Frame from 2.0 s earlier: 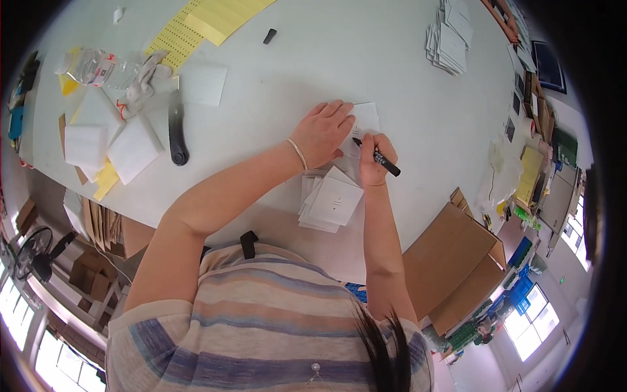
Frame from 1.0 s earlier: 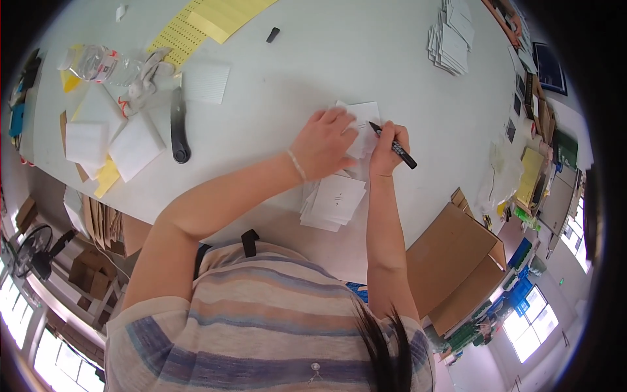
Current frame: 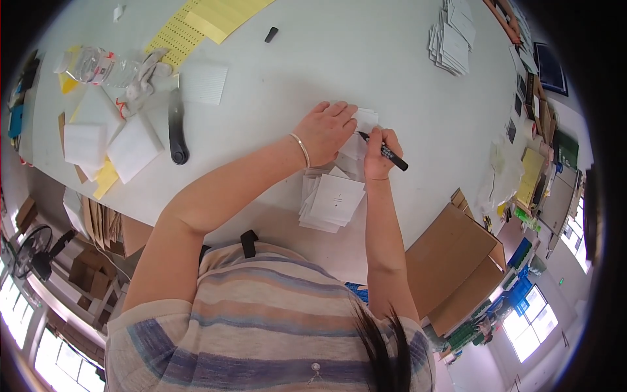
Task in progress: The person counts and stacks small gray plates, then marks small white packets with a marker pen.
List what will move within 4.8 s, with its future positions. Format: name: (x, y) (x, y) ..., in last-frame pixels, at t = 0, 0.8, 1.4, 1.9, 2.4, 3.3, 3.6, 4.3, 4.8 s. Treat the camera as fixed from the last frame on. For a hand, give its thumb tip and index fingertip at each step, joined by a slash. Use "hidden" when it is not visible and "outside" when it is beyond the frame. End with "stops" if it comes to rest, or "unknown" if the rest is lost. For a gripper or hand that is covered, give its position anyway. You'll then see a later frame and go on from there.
black marker pen: (385, 152) (381, 158) (383, 146) (380, 147) (377, 153) (384, 144) (379, 140) (379, 151) (402, 155)
left hand: (333, 146)/(352, 122) (332, 146)/(352, 121) (335, 164)/(351, 134) (331, 147)/(348, 116) (336, 145)/(348, 115) (335, 194)/(345, 162) (339, 148)/(346, 113) (337, 146)/(345, 113) (333, 153)/(342, 121)
right hand: (372, 128)/(373, 140) (373, 136)/(371, 145) (371, 123)/(371, 134) (368, 125)/(369, 136) (363, 132)/(367, 142) (373, 122)/(373, 132) (365, 117)/(367, 127) (365, 130)/(369, 140) (394, 132)/(390, 140)

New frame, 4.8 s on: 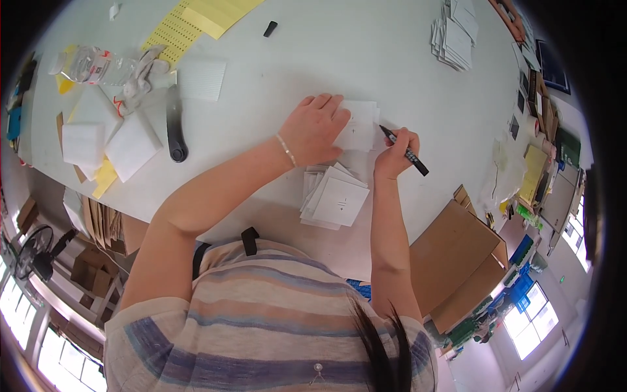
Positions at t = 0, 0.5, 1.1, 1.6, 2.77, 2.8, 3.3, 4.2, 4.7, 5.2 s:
black marker pen: (405, 151) (384, 139) (383, 151) (379, 150) (371, 233) (371, 235) (353, 267) (320, 290) (308, 288) (315, 278)
small white packet: (356, 126) (342, 194) (342, 194) (342, 194) hidden hidden hidden hidden hidden hidden
left hand: (335, 149)/(344, 116) (341, 152)/(355, 119) (339, 144)/(355, 109) (339, 145)/(353, 109) (326, 111)/(360, 84) (325, 106)/(358, 79) (320, 59)/(334, 49) (339, 57)/(350, 55) (322, 64)/(336, 54) (319, 74)/(339, 66)
right hand: (397, 127)/(392, 135) (369, 116)/(371, 126) (368, 128)/(371, 139) (368, 128)/(370, 138) (379, 222)/(366, 227) (379, 224)/(366, 229) (361, 261)/(350, 261) (328, 286)/(316, 285) (316, 285)/(305, 282) (321, 272)/(309, 270)

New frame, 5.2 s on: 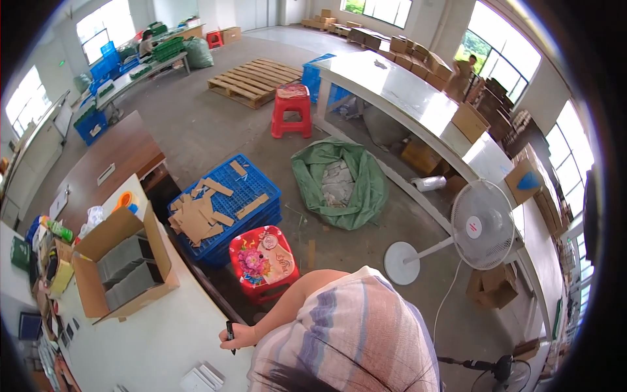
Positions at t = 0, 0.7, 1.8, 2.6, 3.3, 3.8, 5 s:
black marker pen: (230, 336) (207, 342) (155, 354) (169, 370) (171, 367) stops
left hand: outside (184, 391)/(171, 389) (193, 378)/(170, 386) (192, 380)/(173, 389) stops
right hand: (221, 348)/(231, 347) (202, 352)/(210, 350) (153, 363)/(160, 362) (169, 379)/(170, 376) (171, 377)/(172, 373) stops

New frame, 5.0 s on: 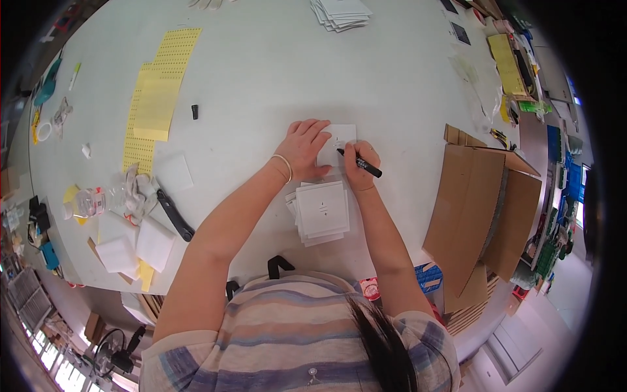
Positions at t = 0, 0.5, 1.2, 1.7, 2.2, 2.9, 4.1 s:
black marker pen: (361, 164) (389, 159) (356, 151) (360, 161) (356, 161) (367, 150) (360, 164)
small white packet: (337, 144) (331, 147) (333, 214) (333, 214) (333, 214) hidden hidden
right hand: (350, 143)/(352, 153) (380, 138)/(376, 146) (342, 134)/(346, 141) (345, 144)/(351, 153) (344, 143)/(349, 152) (352, 132)/(354, 141) (347, 147)/(352, 155)

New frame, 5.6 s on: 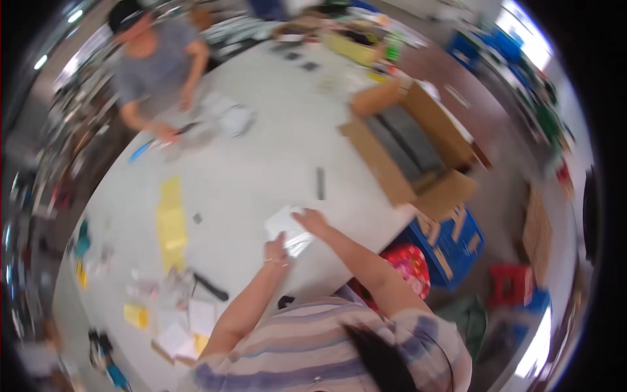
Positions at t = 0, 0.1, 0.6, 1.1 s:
stack of white packets: (289, 230) (303, 232) stops
small white packet: (287, 225) (301, 227) stops
left hand: (288, 234)/(283, 242) (292, 232)/(287, 240) (289, 226)/(287, 236) (269, 226)/(266, 234)
right hand: (292, 218)/(302, 214) (298, 218)/(308, 216) (303, 217)/(311, 219) (324, 193)/(318, 187)

